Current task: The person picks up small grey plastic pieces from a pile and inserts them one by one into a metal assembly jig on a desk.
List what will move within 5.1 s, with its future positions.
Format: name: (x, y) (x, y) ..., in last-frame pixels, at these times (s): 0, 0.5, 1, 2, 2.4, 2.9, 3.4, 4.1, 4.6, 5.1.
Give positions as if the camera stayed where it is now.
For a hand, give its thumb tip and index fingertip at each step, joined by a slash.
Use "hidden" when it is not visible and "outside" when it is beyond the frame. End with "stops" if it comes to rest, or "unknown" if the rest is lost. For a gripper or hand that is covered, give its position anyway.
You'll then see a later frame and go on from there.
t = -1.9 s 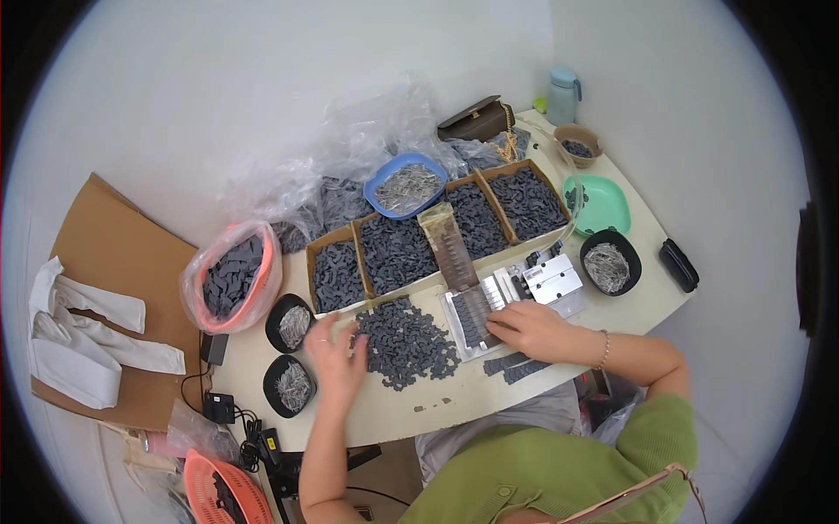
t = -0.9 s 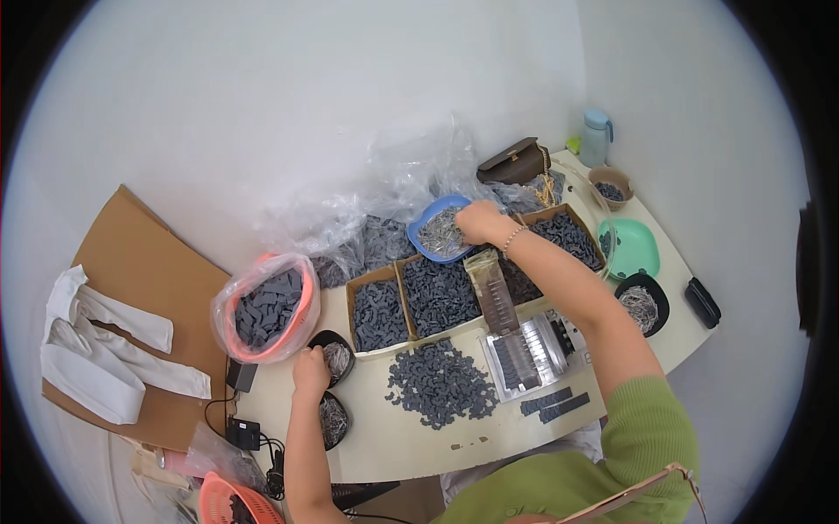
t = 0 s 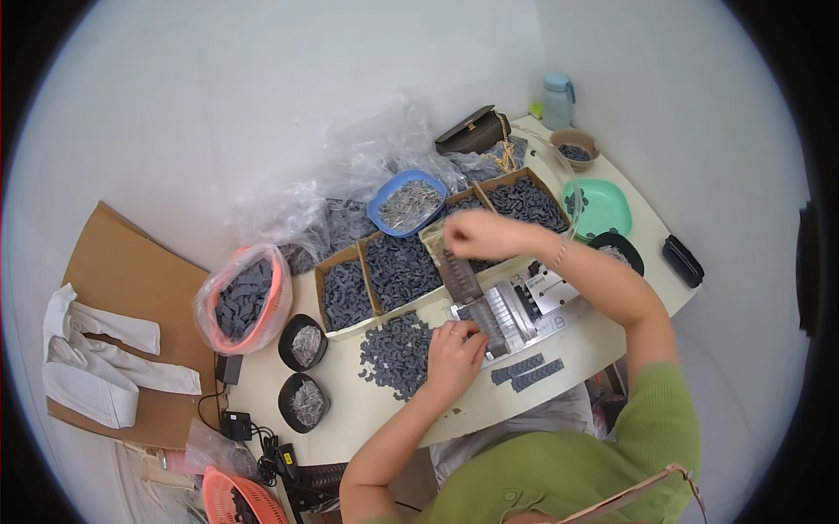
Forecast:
hinged brown jig lid: (454, 266) (454, 266) (454, 266) (454, 266) (454, 266) (454, 266) (452, 263) (483, 327) (479, 325) (451, 261)
left hand: (483, 342)/(485, 336) (498, 365)/(489, 337) (493, 347)/(473, 312) (492, 359)/(477, 320) (495, 362)/(480, 324) (470, 337)/(470, 319) (492, 366)/(474, 331) (446, 351)/(432, 326) (471, 367)/(470, 346) (474, 348)/(472, 346)
right hand: (453, 247)/(454, 247) (481, 312)/(478, 304) (503, 325)/(486, 310) (503, 325)/(487, 309) (491, 324)/(484, 308) (493, 322)/(489, 310) (436, 211)/(437, 205) (507, 380)/(493, 370) (495, 326)/(486, 313) (505, 220)/(497, 211)

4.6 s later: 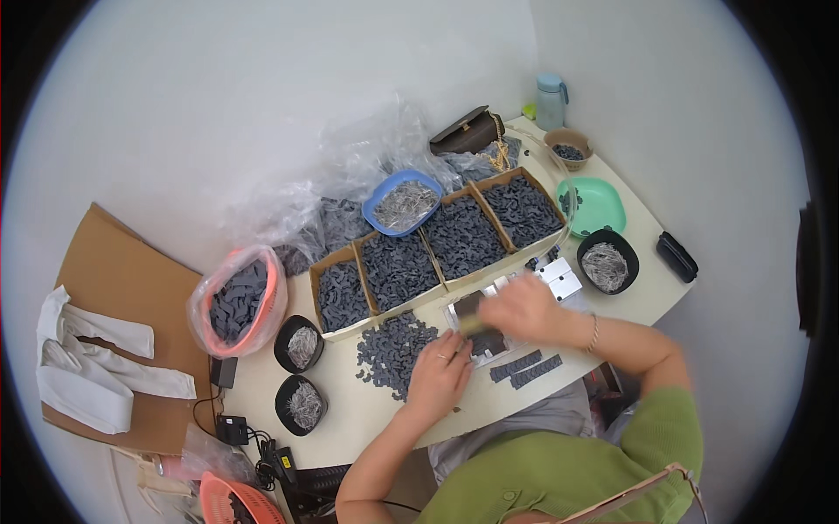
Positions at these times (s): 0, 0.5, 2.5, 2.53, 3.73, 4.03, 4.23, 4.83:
hinged brown jig lid: (477, 324) (447, 260) stops
left hand: (469, 366)/(468, 345) (472, 347)/(469, 345) (475, 357)/(473, 349) (475, 357)/(473, 350) (391, 262)/(386, 254) (398, 253)/(388, 240) (410, 249)/(397, 237) (409, 272)/(407, 253)
right hand: (492, 324)/(483, 311) (500, 219)/(492, 210) (495, 336)/(488, 331) (495, 336)/(488, 331) (492, 317)/(480, 313) (463, 228)/(460, 220) (448, 234)/(450, 222) (472, 241)/(469, 237)

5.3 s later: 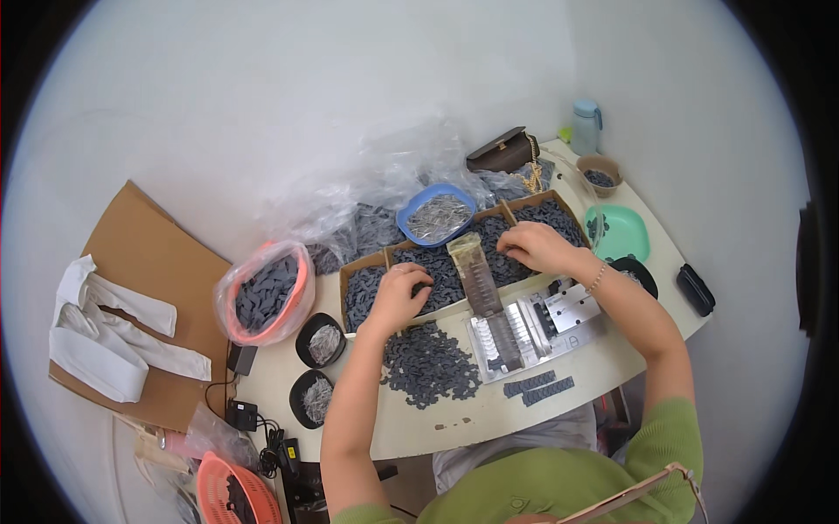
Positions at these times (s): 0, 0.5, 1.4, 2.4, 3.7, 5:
left hand: (428, 290)/(429, 281) (437, 277)/(440, 274) (432, 286)/(431, 281) (486, 382)/(485, 368) (481, 338)/(481, 338) (477, 336)/(477, 328)
right hand: (509, 255)/(504, 250) (579, 163)/(570, 153) (504, 263)/(497, 261) (508, 366)/(497, 356) (502, 354)/(499, 342) (518, 344)/(497, 335)

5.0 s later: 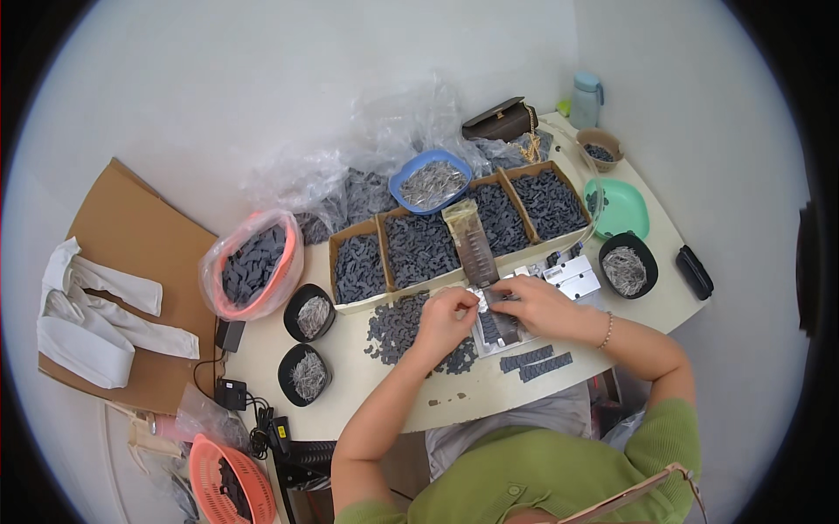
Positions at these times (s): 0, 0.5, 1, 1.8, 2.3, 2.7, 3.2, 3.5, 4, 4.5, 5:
left hand: (472, 308)/(472, 300) (478, 324)/(487, 307) (470, 328)/(476, 309) (480, 304)/(479, 296) (451, 324)/(457, 312) (426, 306)/(426, 301) (469, 311)/(475, 304) (386, 335)/(383, 322) (310, 366)/(306, 365) (312, 368)/(307, 367) (385, 348)/(381, 350)
right hand: (515, 317)/(494, 308) (618, 201)/(615, 193) (602, 222)/(602, 212) (508, 300)/(496, 288) (491, 298)/(490, 292) (494, 307)/(484, 299) (483, 308)/(480, 296) (487, 301)/(484, 296) (519, 303)/(502, 288) (623, 273)/(623, 266) (519, 328)/(519, 322)

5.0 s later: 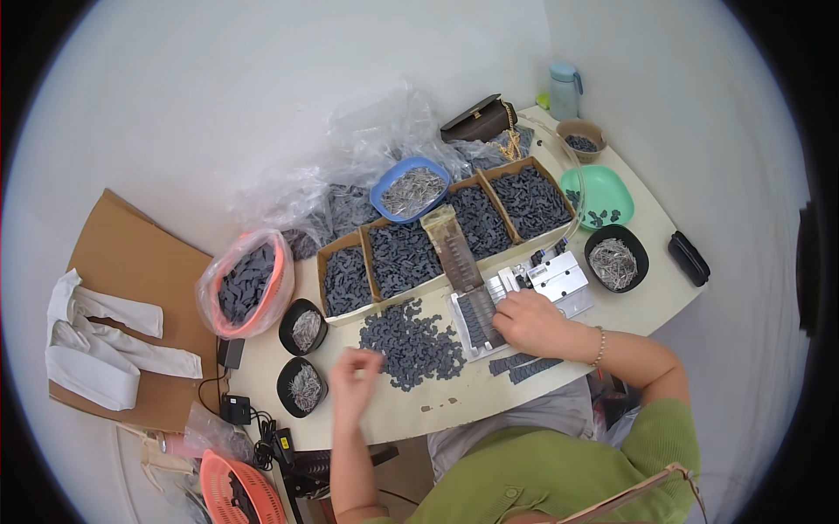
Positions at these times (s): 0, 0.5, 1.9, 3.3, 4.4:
left hand: (375, 359)/(372, 360) (489, 340)/(486, 332) (325, 322)/(321, 320) (512, 368)/(496, 328) (470, 318)/(468, 294)
right hand: (506, 329)/(506, 324) (519, 342)/(504, 323) (437, 193)/(438, 190) (493, 314)/(483, 301) (501, 320)/(485, 301)

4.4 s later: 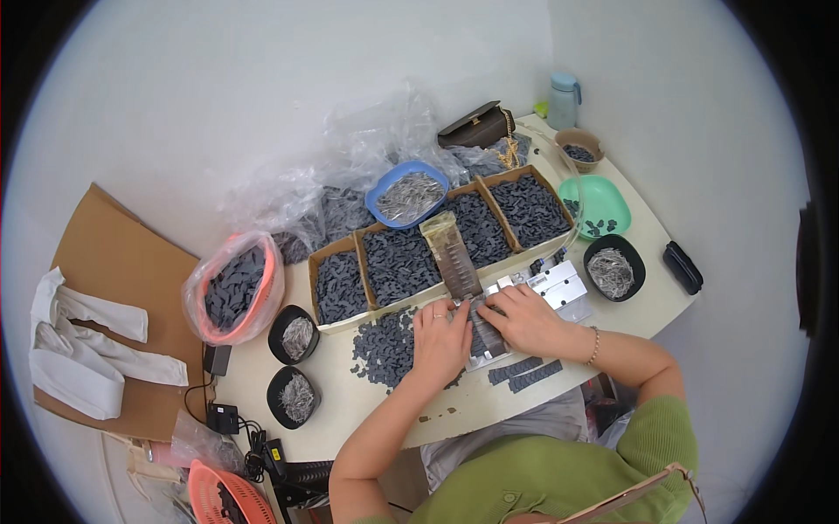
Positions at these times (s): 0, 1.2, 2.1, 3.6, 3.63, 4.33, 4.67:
grey plastic link strip: (481, 330) (481, 330) (481, 330) (480, 328) (480, 327) (341, 264) hidden
left hand: (469, 326)/(467, 302) (443, 319)/(469, 306) (435, 333)/(450, 304) (476, 358)/(475, 342) (476, 358)/(474, 343) (315, 271)/(313, 271) (316, 283)/(311, 273)
right hand: (500, 328)/(484, 309) (511, 343)/(494, 323) (501, 318)/(481, 308) (466, 251)/(460, 207) (465, 254)/(455, 209) (528, 219)/(520, 215) (528, 225)/(520, 216)

